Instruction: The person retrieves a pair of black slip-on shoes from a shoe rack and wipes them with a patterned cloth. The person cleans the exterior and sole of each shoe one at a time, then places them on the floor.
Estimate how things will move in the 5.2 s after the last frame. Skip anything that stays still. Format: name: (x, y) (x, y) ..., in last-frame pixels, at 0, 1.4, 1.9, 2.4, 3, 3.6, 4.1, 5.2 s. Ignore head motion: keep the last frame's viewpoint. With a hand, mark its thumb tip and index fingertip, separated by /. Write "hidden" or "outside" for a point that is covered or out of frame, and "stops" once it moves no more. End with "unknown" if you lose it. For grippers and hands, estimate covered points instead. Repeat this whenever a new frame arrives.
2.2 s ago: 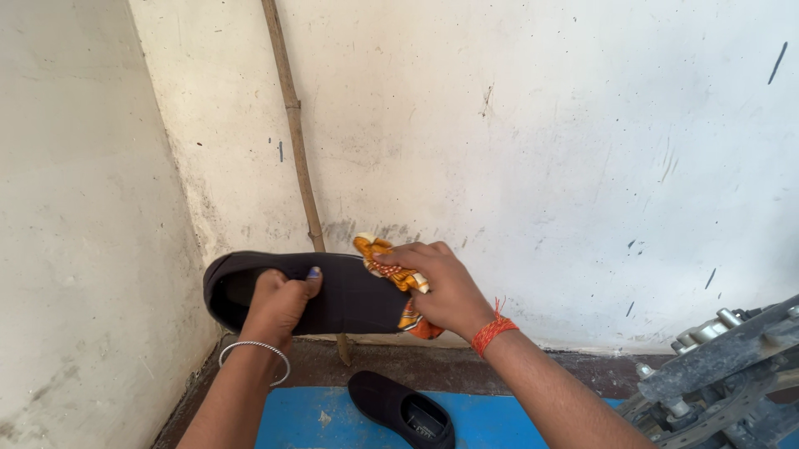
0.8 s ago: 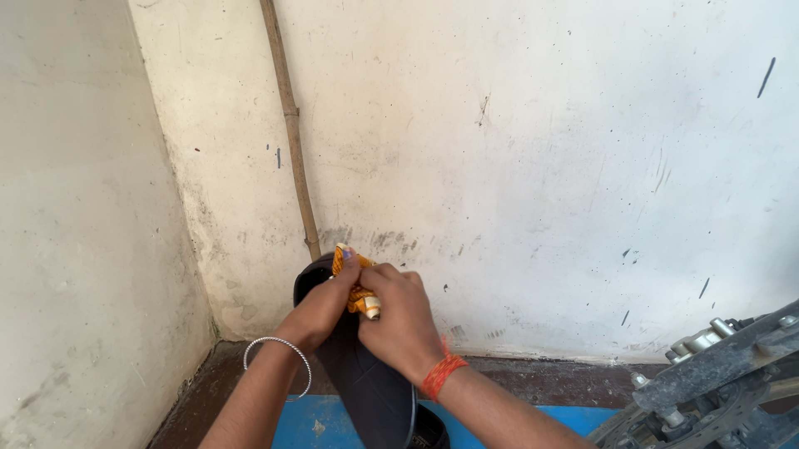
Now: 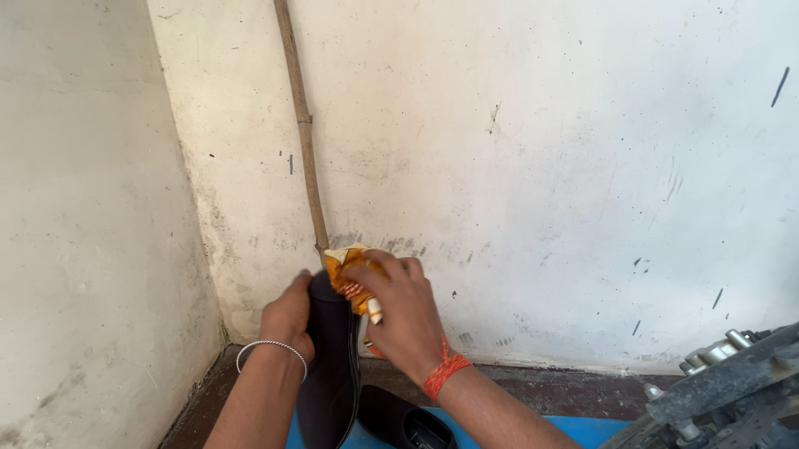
black slip-on shoe: (331, 359) (324, 340) (319, 293) (327, 290) (300, 277) (329, 257) (293, 236) (341, 306)
orange and cream patterned cloth: (353, 284) (311, 272) (352, 283) (373, 297) (336, 287) (383, 289) (352, 281) (360, 285)
left hand: (306, 270)/(319, 291) (280, 252)/(302, 262) (276, 246)/(293, 250) (261, 247)/(280, 248) (246, 273)/(252, 267) (255, 245)/(304, 250) (323, 243)/(324, 257) (320, 251)/(354, 254)
right hand: (379, 315)/(350, 276) (344, 317)/(304, 290) (356, 273)/(334, 242) (373, 294)/(367, 257) (350, 306)/(330, 264) (374, 301)/(381, 256) (331, 286)/(342, 244) (390, 307)/(341, 280)

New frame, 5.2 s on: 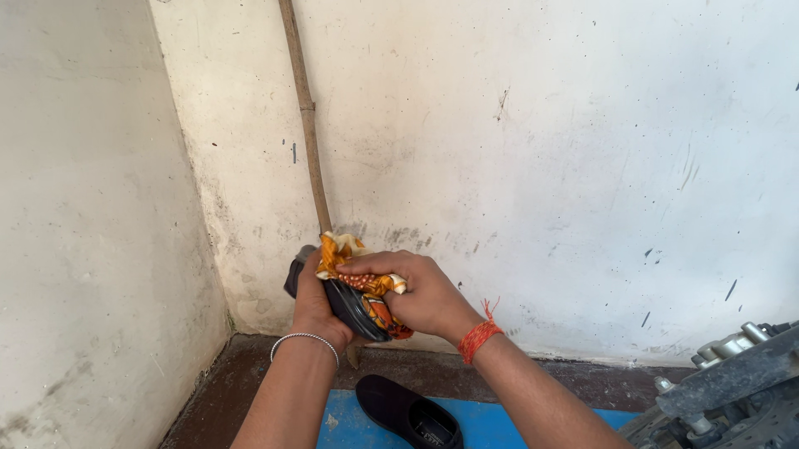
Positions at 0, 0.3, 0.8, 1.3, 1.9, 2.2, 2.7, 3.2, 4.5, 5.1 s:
black slip-on shoe: (342, 301) (320, 286) (327, 278) (342, 267) (355, 282) (364, 304) (361, 300) (353, 311) (349, 269) (375, 256)
orange and cream patterned cloth: (362, 279) (376, 286) (397, 282) (402, 259) (423, 249) (408, 240) (394, 243) (371, 271) (386, 306) (385, 343)
left hand: (320, 244)/(356, 247) (303, 255)/(351, 259) (285, 246)/(323, 262) (307, 255)/(338, 281) (342, 263)/(330, 297) (339, 243)/(342, 273) (304, 196)/(339, 263) (326, 217)/(348, 272) (305, 226)/(308, 231) (385, 317)/(350, 223)
right hand: (392, 301)/(342, 275) (431, 295)/(368, 292) (396, 280)/(368, 258) (386, 262)/(390, 216) (424, 256)/(426, 210) (423, 278)/(391, 240) (404, 274)/(378, 241) (396, 305)/(360, 272) (387, 273)/(389, 257) (396, 293)/(384, 306)

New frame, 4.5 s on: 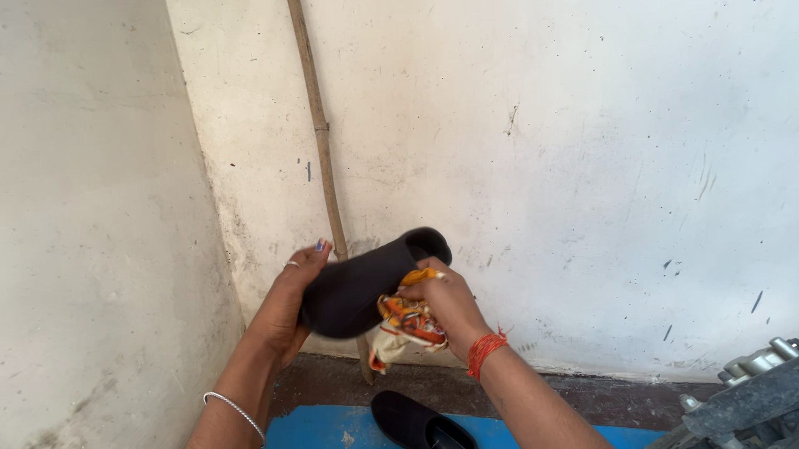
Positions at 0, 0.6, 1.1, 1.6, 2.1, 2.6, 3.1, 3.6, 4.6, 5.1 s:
black slip-on shoe: (368, 284) (394, 271) (341, 296) (337, 322) (333, 309) (336, 292) (343, 299) (393, 332) (376, 306) (369, 324)
orange and cream patterned cloth: (406, 321) (405, 358) (421, 345) (388, 299) (368, 328) (362, 344) (354, 274) hidden hidden hidden
left hand: (326, 243)/(328, 248) (405, 332)/(369, 239) (357, 292)/(304, 284) (316, 267)/(348, 288) (316, 257)/(358, 281) (313, 244)/(349, 261) (326, 244)/(362, 259) (395, 268)/(394, 309) (388, 244)/(392, 283) (378, 267)/(362, 285)
right hand: (406, 288)/(407, 271) (415, 307)/(403, 321) (429, 313)/(425, 320) (399, 281)/(400, 275) (374, 325)/(358, 299) (367, 353)/(385, 342) (370, 273)/(376, 255) (416, 301)/(392, 304) (376, 271)/(351, 285) (366, 288)/(347, 304)

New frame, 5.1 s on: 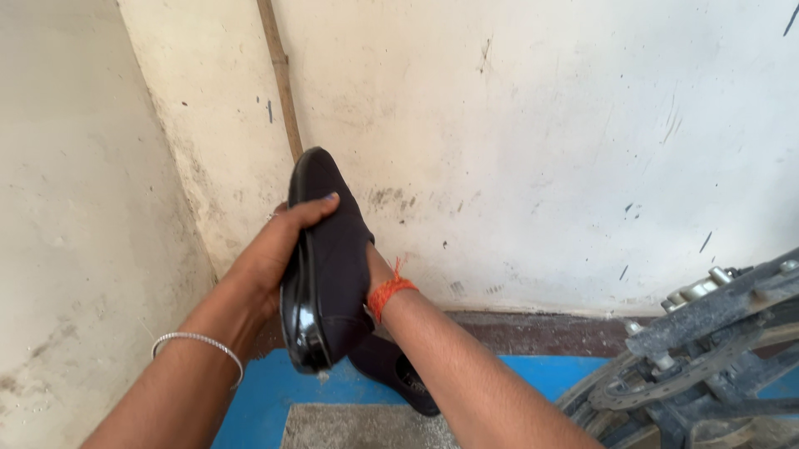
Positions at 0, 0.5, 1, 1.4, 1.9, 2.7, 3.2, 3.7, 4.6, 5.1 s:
black slip-on shoe: (327, 259) (306, 255) (309, 243) (286, 239) (333, 273) (303, 274) (300, 293) (325, 299) (342, 364) (333, 367)
black slip-on shoe: (396, 372) (396, 372) (396, 372) (396, 372) (396, 372) (396, 372) (396, 372) (396, 372) (396, 372) (393, 353)
orange and cream patterned cloth: hidden hidden hidden (353, 284) (355, 349) (369, 319) (336, 369) (397, 421) outside outside
left hand: (333, 200)/(321, 222) (302, 187)/(324, 207) (296, 189)/(321, 182) (269, 193)/(306, 205) (334, 270)/(342, 199) (311, 238)/(281, 215) (309, 269)/(300, 237) (343, 281)/(306, 241) (323, 345)/(334, 368) (321, 378)/(305, 395)
right hand: (329, 228)/(310, 245) (310, 250)/(303, 250) (316, 303)/(299, 264) (319, 322)/(298, 275) (336, 364)/(344, 362) (352, 317)/(344, 305) (325, 372)/(316, 361) (373, 421)/(350, 413) (344, 376)/(357, 383) (424, 398)/(422, 370)

